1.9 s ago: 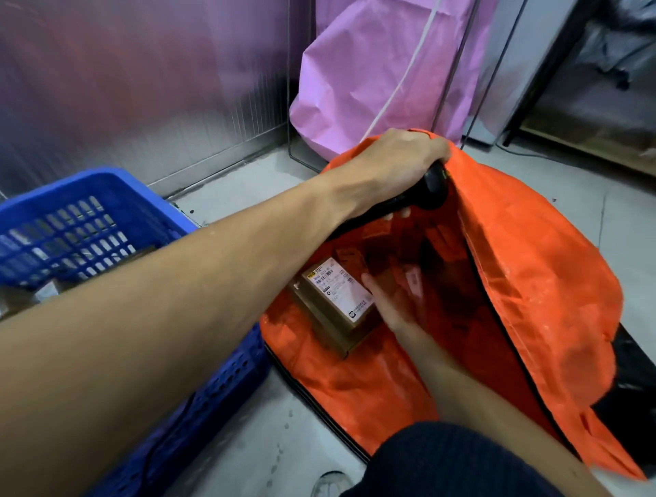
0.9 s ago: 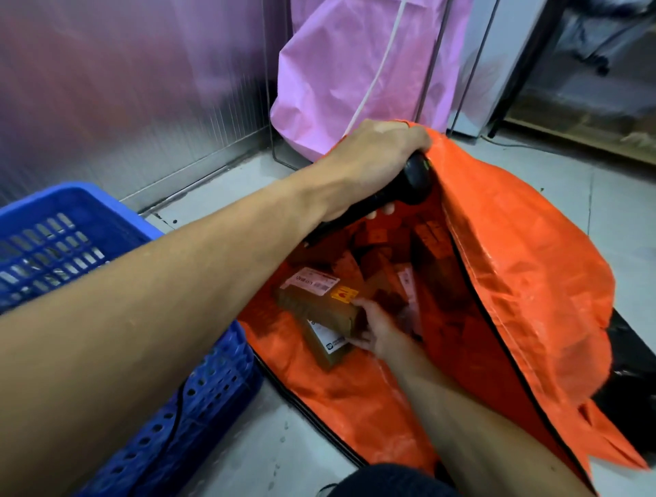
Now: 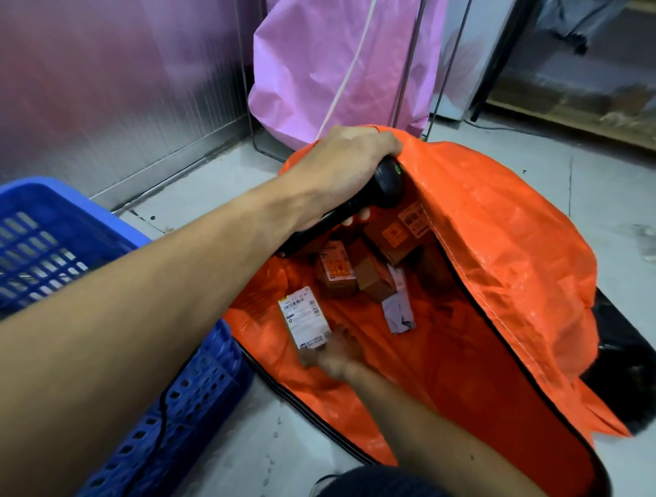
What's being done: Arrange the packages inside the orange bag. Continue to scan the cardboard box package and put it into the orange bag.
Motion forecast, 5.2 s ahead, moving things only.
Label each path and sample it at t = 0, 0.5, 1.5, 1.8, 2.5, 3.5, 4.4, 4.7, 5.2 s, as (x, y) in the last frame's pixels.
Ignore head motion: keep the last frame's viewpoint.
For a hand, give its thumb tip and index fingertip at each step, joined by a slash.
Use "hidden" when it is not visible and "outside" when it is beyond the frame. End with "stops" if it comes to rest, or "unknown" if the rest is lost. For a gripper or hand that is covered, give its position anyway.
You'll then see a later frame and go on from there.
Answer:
black barcode scanner: (377, 190) (372, 190) (140, 303) outside hidden hidden hidden hidden hidden
large orange bag: (451, 307) (442, 297) (459, 274) (406, 282) stops
small cardboard box with white label: (305, 323) (352, 256) (336, 275) (336, 275) (336, 275) hidden hidden hidden hidden
left hand: (402, 144)/(394, 166) (388, 150)/(382, 171) (274, 248)/(252, 226) unknown
right hand: (294, 360)/(327, 333) (346, 290)/(369, 275) (440, 308)/(395, 323) (405, 326)/(379, 349) outside outside outside outside outside

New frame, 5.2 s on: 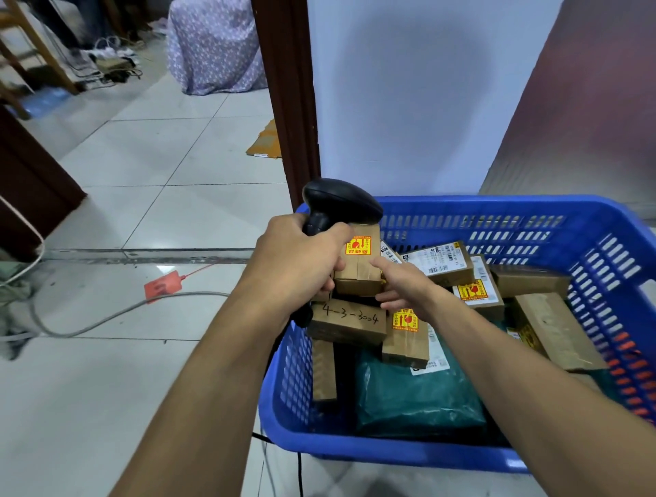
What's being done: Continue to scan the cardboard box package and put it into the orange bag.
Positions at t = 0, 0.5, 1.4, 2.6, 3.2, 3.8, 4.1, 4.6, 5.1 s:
black barcode scanner: (336, 207) (346, 210) (365, 209) (412, 190) (556, 263) (626, 281) (590, 286) (558, 264) (526, 242)
cardboard box with several fragile stickers: (358, 259) (361, 261) (368, 263) (567, 243) outside outside outside outside outside
left hand: (346, 224)/(344, 239) (355, 227)/(353, 241) (373, 226)/(369, 237) (447, 216)/(436, 227) (630, 275)/(639, 278) outside outside/(649, 315) outside/(632, 293) (634, 253)/(574, 256)
right hand: (369, 256)/(380, 266) (367, 251)/(374, 266) (362, 263)/(370, 273) (586, 301)/(571, 282) outside outside outside outside outside

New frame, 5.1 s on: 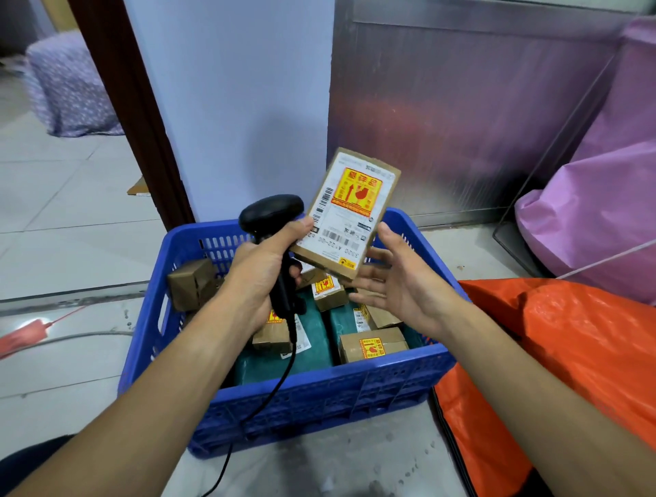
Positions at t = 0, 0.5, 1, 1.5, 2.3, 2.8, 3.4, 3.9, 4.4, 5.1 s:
black barcode scanner: (273, 225) (297, 233) (305, 254) (261, 208) (286, 224) (292, 228) (293, 232) (289, 229) (377, 235) (482, 401)
cardboard box with several fragile stickers: (346, 213) (391, 230) (386, 231) (337, 246) (372, 265) (391, 242) (386, 245) (385, 243) (456, 241) (546, 414)
left hand: (312, 223)/(310, 233) (323, 239)/(319, 249) (342, 251)/(338, 256) (305, 225)/(291, 225) (311, 238)/(305, 254) (325, 253)/(308, 264) (325, 256)/(299, 266) (320, 252)/(305, 262) (418, 237)/(417, 245) (518, 421)/(509, 430)
right hand: (375, 232)/(353, 248) (382, 229)/(381, 228) (389, 229)/(382, 234) (377, 231)/(428, 200) (362, 275)/(381, 270) (379, 249)/(402, 247) (374, 248)/(400, 248) (374, 247)/(399, 246) (452, 251)/(461, 245) (549, 431)/(575, 396)

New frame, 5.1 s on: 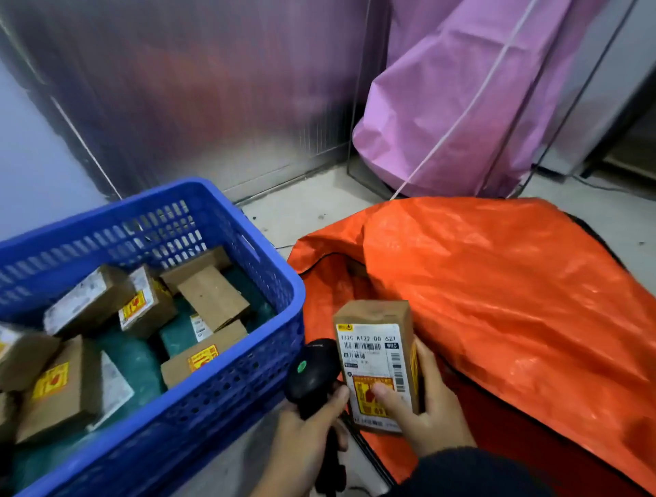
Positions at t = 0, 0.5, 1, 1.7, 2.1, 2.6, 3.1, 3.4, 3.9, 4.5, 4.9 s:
black barcode scanner: (314, 381) (336, 339) (340, 354) outside outside outside outside outside outside outside outside
cardboard box with several fragile stickers: (377, 364) (377, 339) (377, 364) (363, 369) stops
cardboard box with white label and fragile sticker: (204, 357) (204, 357) (204, 357) (204, 357) (204, 357) (204, 357) (204, 363) (212, 361) (216, 361) (202, 365) (176, 391)
left hand: (353, 387)/(349, 399) (354, 349)/(356, 349) (360, 367)/(360, 367) outside outside outside outside outside outside outside outside
right hand: (375, 391)/(400, 329) (371, 333)/(382, 337) (376, 345)/(370, 350) outside/(28, 253) (72, 316)/(97, 324) (231, 345)/(261, 307) (207, 355)/(247, 347) (201, 333)/(244, 341) (197, 332)/(247, 329) (194, 341)/(244, 342) (183, 356)/(234, 363)

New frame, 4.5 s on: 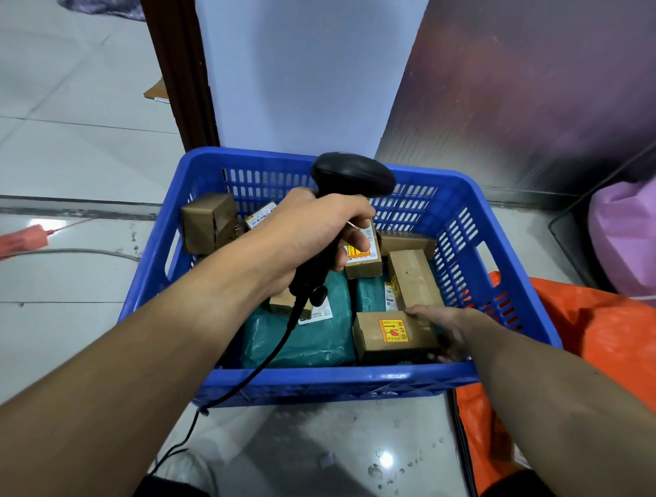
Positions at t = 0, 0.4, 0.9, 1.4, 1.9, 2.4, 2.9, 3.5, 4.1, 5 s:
black barcode scanner: (348, 181) (361, 179) (355, 182) (345, 177) (364, 202) (368, 221) (385, 230) (381, 253) (365, 209) (415, 248)
cardboard box with white label and fragile sticker: (395, 335) (370, 342) (356, 348) (365, 345) (422, 314) (532, 252) (485, 264) (475, 264) (483, 218) (510, 329)
left hand: (369, 214)/(364, 229) (381, 214)/(377, 228) (376, 217)/(371, 228) (365, 209)/(362, 218) (390, 227)/(385, 235) (418, 245)/(410, 256) (436, 259)/(408, 275) (473, 238)/(428, 269) (448, 238)/(427, 244) (486, 280)/(447, 272)
right hand: (404, 315)/(430, 339) (396, 323)/(417, 351) (355, 338)/(380, 342) (377, 347)/(393, 344) (439, 318)/(454, 291) (519, 318)/(604, 243) (457, 327)/(516, 254) (447, 342)/(489, 268) (537, 312)/(506, 242) (586, 277)/(571, 260)

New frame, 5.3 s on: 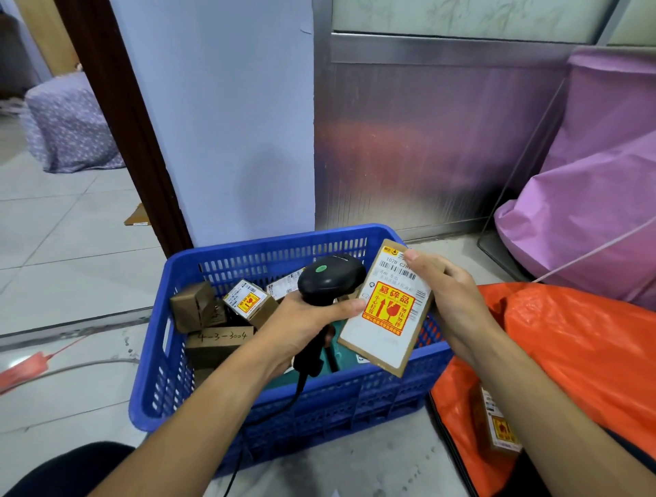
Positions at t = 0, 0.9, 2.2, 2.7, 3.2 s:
black barcode scanner: (328, 285) (295, 260) (307, 266) (363, 266) (508, 297)
cardboard box with white label and fragile sticker: (390, 307) (393, 259) (398, 266) (443, 276) (577, 343)
left hand: (365, 304)/(357, 300) (324, 252)/(332, 266) (340, 286)/(315, 300) (392, 283)/(390, 296) (541, 319)/(528, 334)
right hand: (406, 256)/(400, 262) (379, 279)/(385, 265) (384, 284)/(397, 268) (429, 297)/(444, 279) (559, 361)/(575, 354)

